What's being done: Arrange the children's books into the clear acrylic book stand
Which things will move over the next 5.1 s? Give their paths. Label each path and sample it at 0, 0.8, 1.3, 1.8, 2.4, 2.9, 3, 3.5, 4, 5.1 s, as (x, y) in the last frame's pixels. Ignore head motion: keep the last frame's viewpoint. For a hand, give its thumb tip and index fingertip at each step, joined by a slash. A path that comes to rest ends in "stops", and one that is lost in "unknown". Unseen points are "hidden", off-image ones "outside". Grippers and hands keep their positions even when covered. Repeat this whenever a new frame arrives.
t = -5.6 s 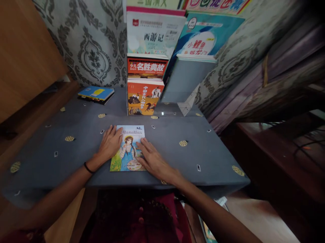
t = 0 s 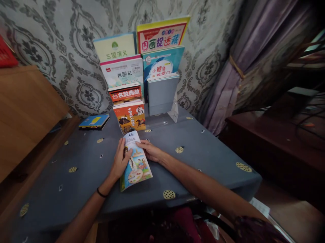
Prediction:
paperback with a girl in blue overalls on the cover: (135, 161) (136, 154) (135, 157) (134, 152) (133, 148) (134, 148) (134, 149) (134, 149) (133, 156) (131, 156)
left hand: (131, 149)/(125, 138) (137, 150)/(127, 135) (137, 151)/(128, 137) (126, 143)/(117, 137) (119, 144)/(118, 144) (121, 144)/(120, 143) (120, 144)/(120, 144) (118, 144)/(119, 144) (116, 144)/(117, 143) (121, 142)/(117, 140)
right hand: (133, 144)/(131, 145) (136, 143)/(131, 143) (138, 141)/(131, 144) (137, 143)/(133, 144) (139, 136)/(137, 138) (142, 134)/(137, 137) (142, 134)/(137, 137) (142, 134)/(137, 136) (139, 137)/(136, 144) (137, 141)/(138, 137)

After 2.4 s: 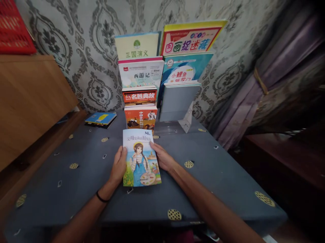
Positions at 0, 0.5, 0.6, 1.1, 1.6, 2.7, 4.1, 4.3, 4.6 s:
paperback with a girl in blue overalls on the cover: (141, 157) (141, 156) (142, 157) (141, 157) (140, 166) (137, 165) (143, 162) (147, 165) (147, 165)
blue book with a yellow heart: (101, 118) (101, 118) (101, 118) (101, 118) (101, 118) (101, 118) hidden (102, 117) (101, 127)
right hand: (148, 143)/(145, 144) (150, 140)/(144, 142) (150, 140)/(144, 142) (150, 140)/(144, 142) (148, 144)/(142, 150) (144, 148)/(145, 143) (147, 146)/(148, 140) (151, 147)/(152, 137) (152, 148)/(150, 140)

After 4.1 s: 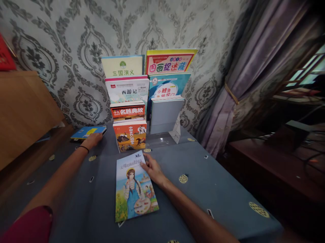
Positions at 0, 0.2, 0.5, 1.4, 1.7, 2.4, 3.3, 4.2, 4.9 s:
blue book with a yellow heart: hidden (90, 132) (88, 144) (109, 194) (105, 187) (133, 196) (134, 194) (131, 199) (125, 209)
right hand: (139, 163)/(139, 155) (143, 162)/(143, 151) (144, 163)/(142, 155) (140, 157)/(131, 168) (128, 186)/(124, 183) (151, 186)/(149, 181) (122, 183)/(122, 167) (139, 203)/(138, 183) (122, 209)/(120, 190)

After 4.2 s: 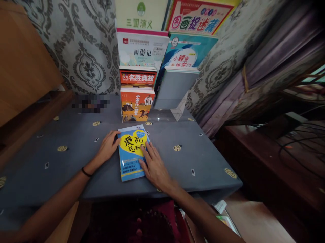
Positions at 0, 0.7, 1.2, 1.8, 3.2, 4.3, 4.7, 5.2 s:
blue book with a yellow heart: (135, 154) (129, 160) (131, 159) (131, 160) (117, 165) (118, 162) (122, 161) (118, 163)
left hand: (119, 138)/(121, 133) (118, 138)/(120, 136) (120, 141)/(122, 137) (118, 149)/(117, 138) (117, 143)/(124, 139) (103, 154)/(106, 145) (102, 155)/(106, 145) (112, 156)/(112, 146)
right hand: (140, 160)/(139, 147) (126, 162)/(124, 149) (128, 147)/(129, 137) (124, 149)/(117, 143) (117, 158)/(115, 147) (116, 158)/(121, 144) (94, 183)/(100, 159) (133, 169)/(135, 150)

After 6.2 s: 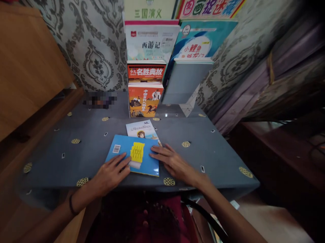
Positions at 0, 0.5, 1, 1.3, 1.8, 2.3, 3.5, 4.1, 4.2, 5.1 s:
paperback with a girl in blue overalls on the cover: (143, 133) (143, 133) (143, 133) (143, 130) (148, 135) (158, 124) (179, 128) (181, 116) (190, 103) (192, 94)
blue book with a yellow heart: (134, 155) (134, 156) (134, 156) (134, 156) (133, 158) (130, 167) (132, 164) stops
left hand: (124, 170)/(128, 170) (125, 171)/(131, 167) (127, 138)/(127, 133) (131, 127)/(129, 120) (138, 125)/(132, 125) (146, 108)/(139, 106) (167, 108)/(162, 109) (160, 105)/(155, 107) (171, 94)/(163, 98) (176, 88)/(176, 90)
right hand: (163, 161)/(147, 156) (118, 150)/(114, 142) (141, 145)/(139, 136) (141, 145)/(139, 136) (140, 147)/(137, 139) (140, 150)/(138, 145) (189, 130)/(185, 127) (191, 120)/(188, 117) (202, 107)/(199, 103) unknown

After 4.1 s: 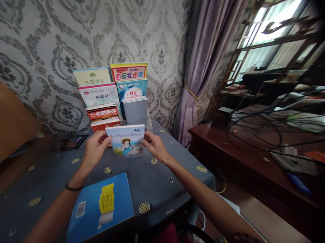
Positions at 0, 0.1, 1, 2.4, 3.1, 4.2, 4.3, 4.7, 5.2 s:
paperback with a girl in blue overalls on the cover: (127, 141) (129, 131) (139, 121) (139, 124) (139, 124) (141, 128) stops
left hand: (112, 137)/(110, 138) (116, 128)/(113, 131) (129, 119)/(129, 120) (132, 133)/(132, 128) (131, 133)/(131, 129) (124, 166)/(127, 155) (117, 168)/(121, 158) (86, 158)/(89, 155) (85, 147)/(83, 145)
right hand: (142, 140)/(139, 139) (145, 130)/(143, 127) unknown

